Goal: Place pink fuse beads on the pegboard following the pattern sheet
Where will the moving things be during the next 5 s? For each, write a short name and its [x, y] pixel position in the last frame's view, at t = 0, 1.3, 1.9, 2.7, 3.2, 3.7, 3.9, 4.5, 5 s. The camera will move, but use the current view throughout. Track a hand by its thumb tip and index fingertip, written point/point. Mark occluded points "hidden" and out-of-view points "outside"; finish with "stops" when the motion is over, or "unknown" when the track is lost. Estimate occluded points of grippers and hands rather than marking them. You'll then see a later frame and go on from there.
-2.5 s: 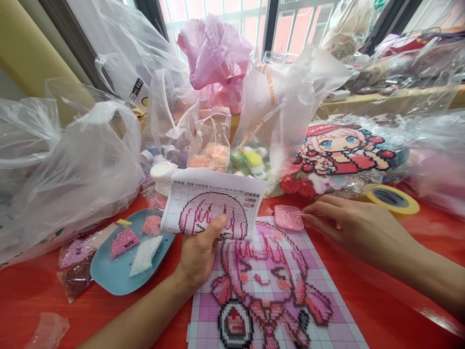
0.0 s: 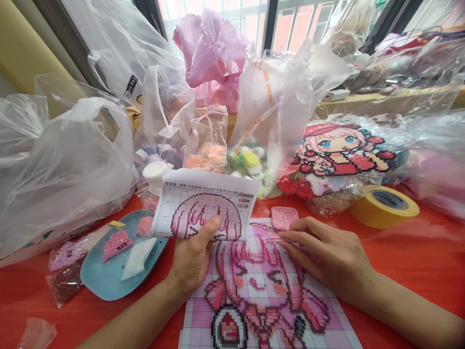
pink tweezers: [281, 238] [301, 214] [300, 215] [282, 238] [281, 238] [280, 238] [279, 238] [280, 237] [293, 219]
right hand: [286, 241]/[282, 237] [301, 214]/[303, 213] [300, 215]/[303, 214] [288, 239]/[285, 238] [286, 240]/[283, 239] [285, 241]/[282, 237] [285, 241]/[282, 237] [284, 240]/[281, 235] [295, 222]/[297, 220]

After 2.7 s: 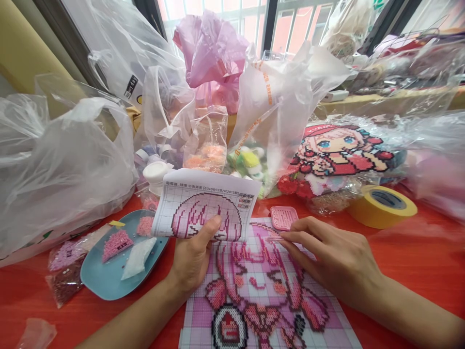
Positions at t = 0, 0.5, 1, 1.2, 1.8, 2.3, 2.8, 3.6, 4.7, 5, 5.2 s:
pink tweezers: [282, 238] [281, 238] [279, 238] [279, 238] [279, 237] [293, 219] [296, 218] [294, 218] [295, 218] [296, 217] [292, 221]
right hand: [288, 239]/[285, 238] [285, 240]/[283, 238] [285, 241]/[282, 236] [285, 240]/[281, 236] [284, 240]/[280, 235] [294, 221]/[296, 220] [297, 217]/[302, 218] [296, 219]/[300, 219] [296, 218]/[300, 218] [296, 217]/[301, 217] [294, 222]/[298, 220]

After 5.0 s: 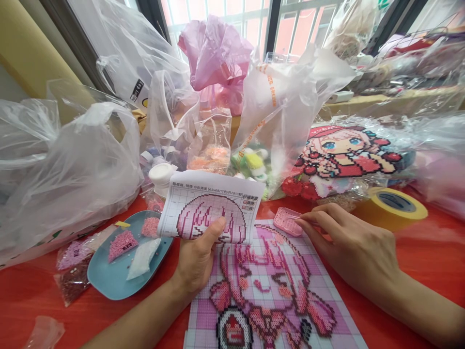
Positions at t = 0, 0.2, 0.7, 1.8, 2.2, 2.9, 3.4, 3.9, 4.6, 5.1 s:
pink tweezers: [301, 219] [297, 223] [286, 245] [280, 247] [288, 236] [284, 239] [288, 233] [301, 218] [300, 221] [289, 237]
right hand: [301, 219]/[307, 219] [299, 224]/[303, 222] [290, 245]/[290, 246] [283, 247]/[283, 249] [290, 238]/[291, 238] [287, 240]/[289, 239] [291, 234]/[292, 232] [303, 219]/[306, 220] [301, 221]/[306, 223] [292, 235]/[295, 236]

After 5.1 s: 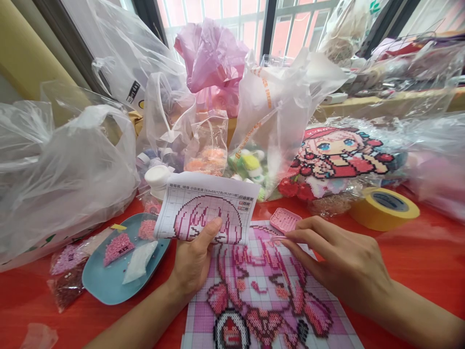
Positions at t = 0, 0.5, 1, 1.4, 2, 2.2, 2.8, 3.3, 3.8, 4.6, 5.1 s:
folded paper pattern sheet: [207, 208] [208, 208] [208, 209] [208, 208] [208, 209] [208, 209] [209, 210] [209, 209] [209, 209] [248, 222] [226, 207]
pink tweezers: [286, 238] [282, 241] [281, 241] [285, 227] [272, 236] [273, 235] [276, 232] [281, 234] [291, 228] [298, 209] [302, 197]
left hand: [223, 216]/[208, 202] [225, 216]/[206, 197] [225, 217]/[205, 196] [223, 216]/[205, 196] [223, 217]/[204, 195] [223, 217]/[206, 197] [223, 218]/[207, 197] [225, 217]/[205, 197] [224, 217]/[205, 197] [245, 235]/[236, 201] [227, 217]/[212, 199]
right hand: [288, 236]/[292, 237] [285, 242]/[288, 242] [284, 242]/[286, 241] [299, 240]/[290, 234] [303, 252]/[281, 243] [305, 251]/[281, 246] [303, 251]/[281, 249] [304, 255]/[281, 250] [303, 251]/[280, 242] [291, 236]/[283, 244] [310, 218]/[298, 208]

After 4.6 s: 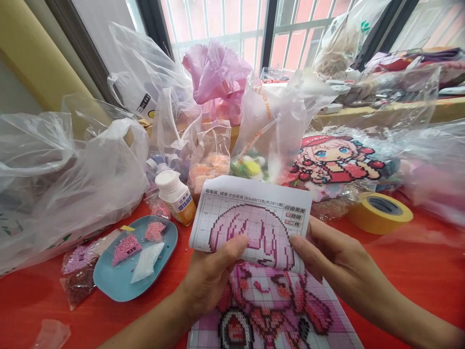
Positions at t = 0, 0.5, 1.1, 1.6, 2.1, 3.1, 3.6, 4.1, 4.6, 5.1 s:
folded paper pattern sheet: [251, 223] [231, 209] [217, 205] [220, 206] stops
pink tweezers: [297, 211] [301, 200] [299, 220] [298, 220] [297, 222] [297, 223] [292, 235] [290, 241] [289, 243] [287, 246]
left hand: [248, 233]/[240, 204] [232, 218]/[217, 202] [217, 208]/[202, 194] [220, 211]/[206, 197] [221, 212]/[206, 197] stops
right hand: [290, 236]/[284, 244] [309, 219]/[298, 210] [299, 223]/[306, 222] [298, 223]/[297, 220] [297, 223]/[298, 220] [301, 229]/[300, 227] [295, 238]/[293, 236] [292, 244]/[289, 245] [292, 247]/[286, 246] [291, 250]/[285, 249]

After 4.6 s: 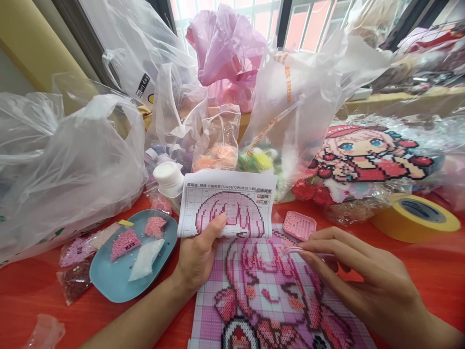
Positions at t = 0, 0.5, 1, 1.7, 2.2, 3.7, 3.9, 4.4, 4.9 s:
pink tweezers: [304, 250] [302, 253] [299, 257] [295, 246] stops
right hand: [308, 254]/[301, 253] [307, 257]/[299, 256] [305, 261]/[297, 263] [304, 252]/[295, 249] [306, 248]/[297, 245] [306, 248]/[299, 250] [304, 250]/[297, 250] stops

